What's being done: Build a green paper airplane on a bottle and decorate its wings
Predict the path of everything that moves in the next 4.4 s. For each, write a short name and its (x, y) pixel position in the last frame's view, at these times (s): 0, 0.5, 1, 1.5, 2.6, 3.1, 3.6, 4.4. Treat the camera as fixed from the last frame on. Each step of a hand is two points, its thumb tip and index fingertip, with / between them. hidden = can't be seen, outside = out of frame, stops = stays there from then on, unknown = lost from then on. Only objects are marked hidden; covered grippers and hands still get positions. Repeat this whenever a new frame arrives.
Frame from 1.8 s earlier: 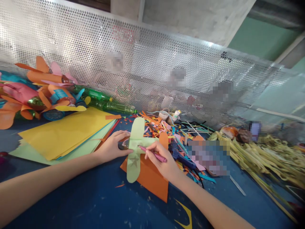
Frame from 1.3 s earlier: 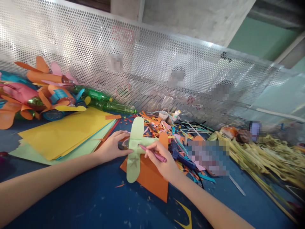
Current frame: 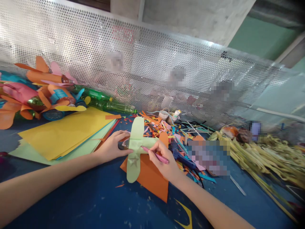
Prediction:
pink pen: (155, 155) (155, 154) (155, 154) (156, 153) (156, 154) (155, 154) (161, 148) (160, 149)
right hand: (149, 151)/(153, 155) (150, 151)/(152, 154) (150, 151)/(153, 154) (151, 149)/(154, 153) (150, 150)/(153, 154) (150, 150)/(153, 154) (158, 143)/(160, 147) (156, 144)/(160, 150)

